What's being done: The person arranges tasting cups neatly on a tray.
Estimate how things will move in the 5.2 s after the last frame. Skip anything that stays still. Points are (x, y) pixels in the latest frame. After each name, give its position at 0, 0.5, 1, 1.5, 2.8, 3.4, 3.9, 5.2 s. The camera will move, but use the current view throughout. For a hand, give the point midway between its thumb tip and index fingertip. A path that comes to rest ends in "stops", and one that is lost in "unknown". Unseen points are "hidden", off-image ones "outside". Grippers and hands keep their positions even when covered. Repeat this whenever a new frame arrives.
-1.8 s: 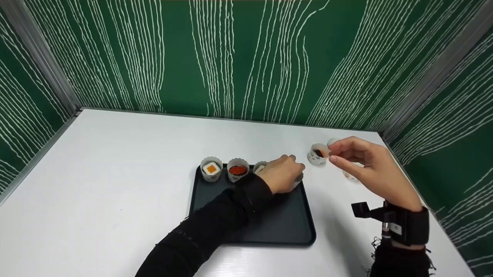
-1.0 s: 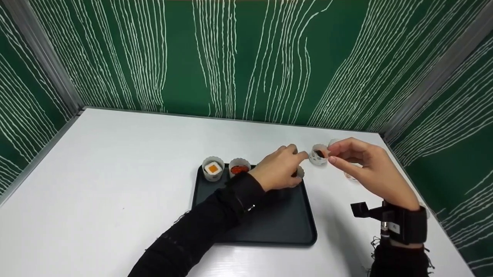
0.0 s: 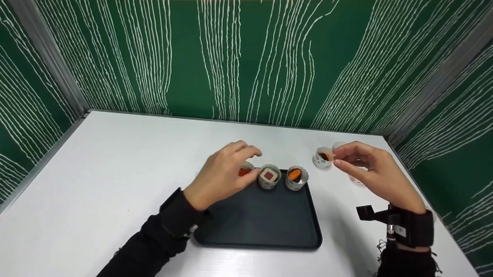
paper cup with seaweed-banded salmon sushi: (324, 158) (324, 158) (324, 158) (324, 158) (320, 155) (323, 155) (327, 154) (299, 166)
left hand: (270, 162) (240, 165) (227, 159) (225, 158) (227, 158) (228, 160) (231, 161) (242, 169)
right hand: (344, 159) (348, 158) (350, 153) (341, 146) (327, 150) (329, 152) (332, 149) (304, 161)

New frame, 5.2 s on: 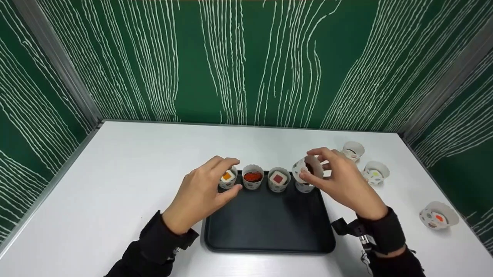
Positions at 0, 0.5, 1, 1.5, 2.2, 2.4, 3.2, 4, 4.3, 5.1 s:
paper cup with seaweed-banded salmon sushi: (307, 169) (285, 181) (272, 192) (267, 193) (257, 197) (255, 200) (249, 213) (231, 211) stops
left hand: (250, 174) (264, 187) (272, 195) (270, 192) (272, 196) (275, 198) (268, 210) (246, 212) (246, 211) (248, 208)
right hand: (313, 163) (292, 176) (277, 186) (275, 192) (278, 195) (279, 200) (282, 213) (295, 213) (295, 213) (295, 207)

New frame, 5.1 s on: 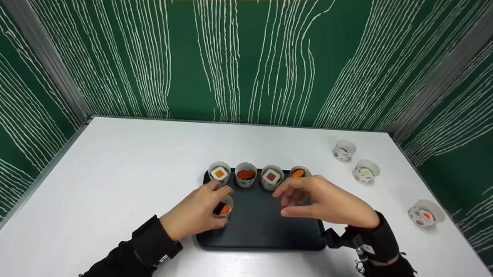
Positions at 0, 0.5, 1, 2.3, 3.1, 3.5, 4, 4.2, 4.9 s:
paper cup with seaweed-banded salmon sushi: (223, 207) (213, 203) stops
paper cup with pink-centered sushi roll: (344, 151) (344, 151) (344, 151) (344, 151) (335, 149) (332, 152) (329, 155) (329, 153) (327, 161)
left hand: (240, 205) (241, 193) (240, 176) (236, 178) (235, 178) (236, 178) (236, 179) (237, 180) (244, 182)
right hand: (288, 205) (289, 203) (289, 193) (344, 140) (343, 148) (340, 152) (337, 152) (336, 150) (335, 156)

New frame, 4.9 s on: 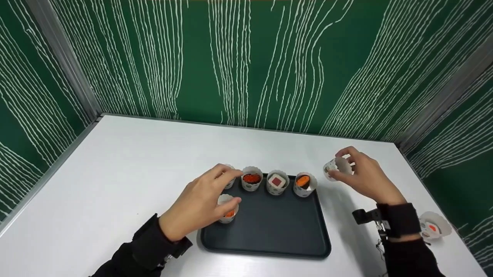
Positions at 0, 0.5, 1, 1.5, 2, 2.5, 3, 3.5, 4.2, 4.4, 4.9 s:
paper cup with pink-centered sushi roll: (337, 168) (328, 180) (314, 185) (301, 194) (288, 201) (283, 202) (281, 202) (274, 204) (266, 206) (263, 205) (261, 205)
left hand: (251, 186) (261, 186) (275, 188) (288, 194) (295, 200) (289, 197) (286, 199) (290, 201) (284, 206) (280, 204) (274, 203)
right hand: (342, 164) (332, 174) (320, 180) (306, 187) (297, 193) (296, 199) (299, 201) (299, 207) (302, 209) (311, 205) (324, 200)

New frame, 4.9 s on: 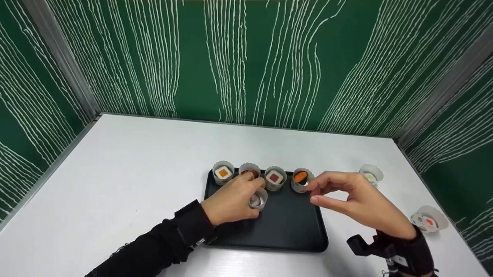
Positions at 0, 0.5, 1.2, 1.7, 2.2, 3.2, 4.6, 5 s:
paper cup with green-centered sushi roll: (370, 175) (370, 175) (370, 175) (370, 175) (370, 175) (370, 175) (354, 167) (343, 166)
left hand: (271, 199) (268, 203) (267, 203) (267, 204) (267, 185) (241, 154) (248, 163) (252, 166)
right hand: (319, 194) (333, 189) (343, 185) (338, 186) (340, 182) (373, 162) (362, 163) (350, 161)

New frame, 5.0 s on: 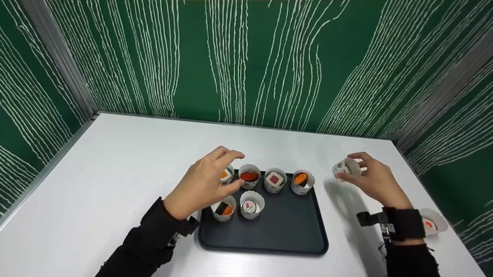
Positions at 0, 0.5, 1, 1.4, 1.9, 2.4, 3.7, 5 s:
paper cup with green-centered sushi roll: (347, 170) (327, 170) (306, 178) (290, 186) (276, 195) (271, 197) (262, 204) (285, 206)
left hand: (253, 168) (258, 173) (264, 179) (271, 185) (277, 194) (273, 195) (281, 203) (299, 207)
right hand: (351, 164) (331, 164) (311, 172) (295, 183) (282, 192) (283, 195) (286, 207) (325, 192)

